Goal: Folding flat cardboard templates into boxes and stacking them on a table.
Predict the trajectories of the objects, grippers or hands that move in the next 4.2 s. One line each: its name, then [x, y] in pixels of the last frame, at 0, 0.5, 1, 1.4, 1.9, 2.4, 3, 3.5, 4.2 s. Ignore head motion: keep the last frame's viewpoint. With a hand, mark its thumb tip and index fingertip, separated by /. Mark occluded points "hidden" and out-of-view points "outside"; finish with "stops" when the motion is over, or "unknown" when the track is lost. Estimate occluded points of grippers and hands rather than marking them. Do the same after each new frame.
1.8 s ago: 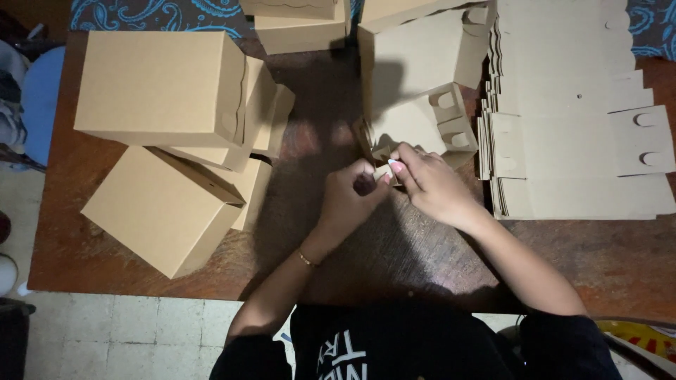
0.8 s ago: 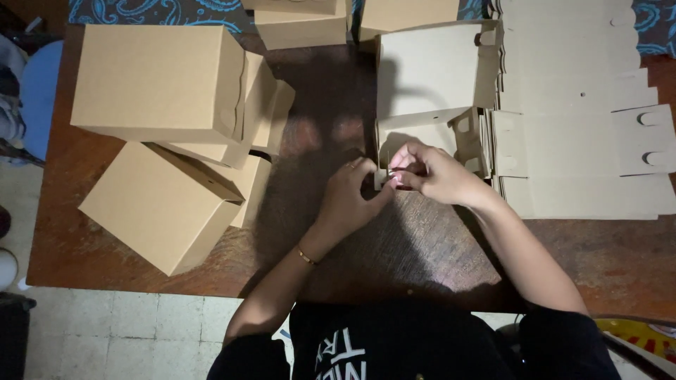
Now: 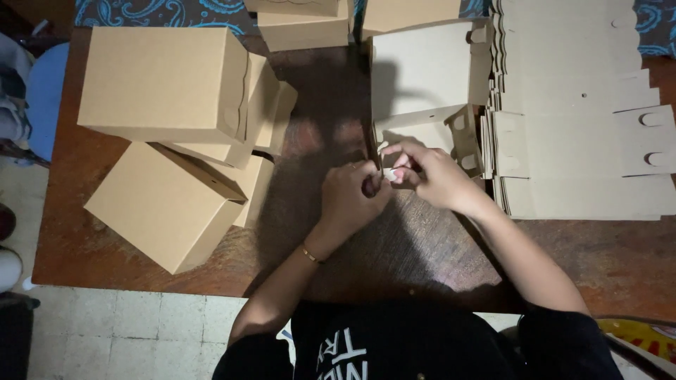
brown cardboard box with hinged lid: [428, 103] [431, 109] [431, 111] [424, 147] [420, 181] [422, 187] [421, 176] [424, 176] [414, 202]
left hand: [384, 182]/[375, 188] [356, 154]/[355, 169] [379, 169]/[366, 129] [375, 158]/[351, 119] [352, 172]/[364, 147] [354, 175]/[367, 158] [359, 178]/[360, 157] [362, 180]/[363, 158] [355, 180]/[367, 175]
right hand: [397, 179]/[392, 159] [453, 133]/[456, 115] [466, 104]/[504, 71] [461, 150]/[463, 114] [470, 176]/[465, 147] [460, 183]/[464, 156] [490, 156]/[479, 164] [476, 164]/[480, 158] [450, 191]/[450, 169]

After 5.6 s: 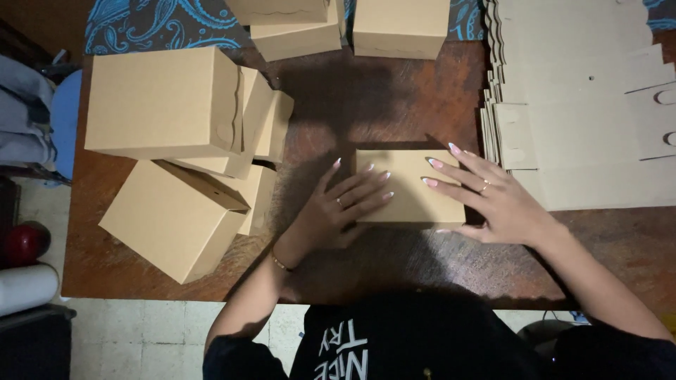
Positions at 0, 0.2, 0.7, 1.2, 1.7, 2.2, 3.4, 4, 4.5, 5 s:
brown cardboard box with hinged lid: [409, 188] [408, 188] [403, 185] [401, 182] [400, 183] [401, 181] [442, 25] outside outside outside
left hand: [372, 224]/[391, 201] [372, 223]/[390, 199] [375, 226]/[387, 198] [383, 244]/[390, 198] [383, 234]/[389, 204] [381, 220]/[388, 206] [377, 211]/[366, 167] [387, 226]/[384, 175] stops
right hand: [442, 237]/[428, 184] [460, 223]/[434, 185] [450, 222]/[430, 182] [433, 242]/[423, 191] [428, 233]/[417, 198] [433, 228]/[432, 157] [466, 87]/outside [432, 23]/outside unknown

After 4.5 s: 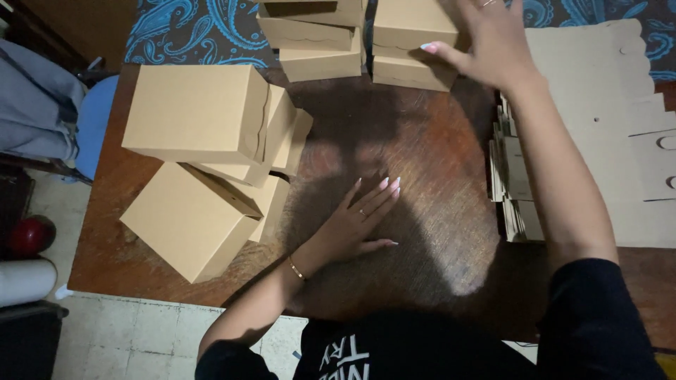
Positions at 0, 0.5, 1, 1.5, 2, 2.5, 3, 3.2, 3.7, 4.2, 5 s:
flat die-cut cardboard template: [597, 125] [597, 125] [597, 125] [597, 125] [597, 125] [597, 125] [597, 125] [597, 125] [598, 125] [594, 119] [490, 197]
left hand: [395, 243]/[398, 194] [395, 241]/[397, 194] [393, 242]/[394, 191] [393, 239]/[393, 187] [392, 237]/[391, 187] [391, 237]/[392, 187] [392, 237]/[392, 186] [392, 237]/[393, 187] [391, 236]/[393, 187] [392, 236]/[393, 186] [367, 201]/[358, 167]

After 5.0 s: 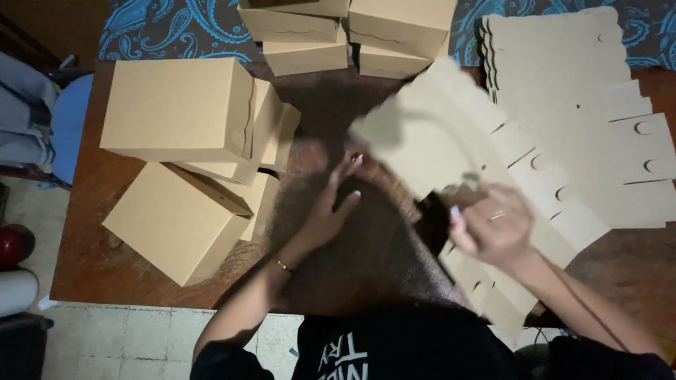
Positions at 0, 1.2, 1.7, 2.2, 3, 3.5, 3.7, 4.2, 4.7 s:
flat die-cut cardboard template: [481, 185] [423, 197] [411, 195] [401, 205] stops
left hand: [358, 194]/[348, 160] [329, 158]/[302, 128] [359, 197]/[358, 186] [358, 171]/[319, 135] [364, 153]/[322, 99] [369, 138]/[327, 105] [369, 137]/[336, 100] [369, 141]/[370, 113] [369, 141]/[368, 115]
right hand: [456, 210]/[467, 217] [468, 195]/[476, 173] [460, 220]/[455, 201] [462, 157]/[480, 116] [437, 137]/[472, 72] [418, 138]/[463, 101] [422, 138]/[455, 98] [423, 140]/[423, 111] [419, 142]/[422, 112]

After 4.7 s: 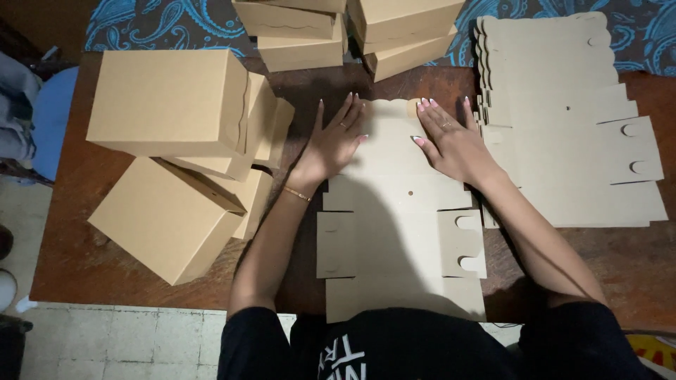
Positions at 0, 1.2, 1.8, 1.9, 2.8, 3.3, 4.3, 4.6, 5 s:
left hand: [366, 138]/[365, 112] [338, 109]/[322, 119] [334, 127]/[326, 151] [342, 131]/[338, 148] [373, 144]/[356, 104] [388, 151]/[359, 108] [385, 152]/[370, 108] stops
right hand: [416, 139]/[419, 109] [468, 110]/[479, 114] [452, 129]/[454, 132] [446, 135]/[448, 132] [414, 145]/[434, 109] [395, 166]/[432, 109] [396, 181]/[430, 112] stops

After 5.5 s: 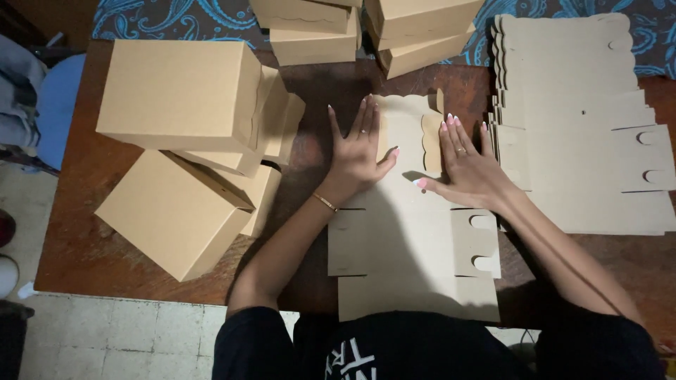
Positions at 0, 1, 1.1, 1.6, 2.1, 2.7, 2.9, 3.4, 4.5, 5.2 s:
left hand: [397, 150]/[379, 106] [398, 148]/[369, 108] [399, 151]/[368, 111] [396, 167]/[367, 126] [394, 172]/[370, 144] [387, 176]/[365, 132] [388, 175]/[364, 130] [387, 176]/[366, 132] [395, 218]/[364, 170] [411, 239]/[374, 173]
right hand: [414, 185]/[444, 130] [420, 224]/[445, 164] [419, 223]/[445, 164] [416, 223]/[444, 163] [416, 222]/[445, 163] [466, 187]/[481, 150] [467, 194]/[470, 163] [419, 224]/[436, 170] [397, 249]/[426, 182] [400, 246]/[427, 182]

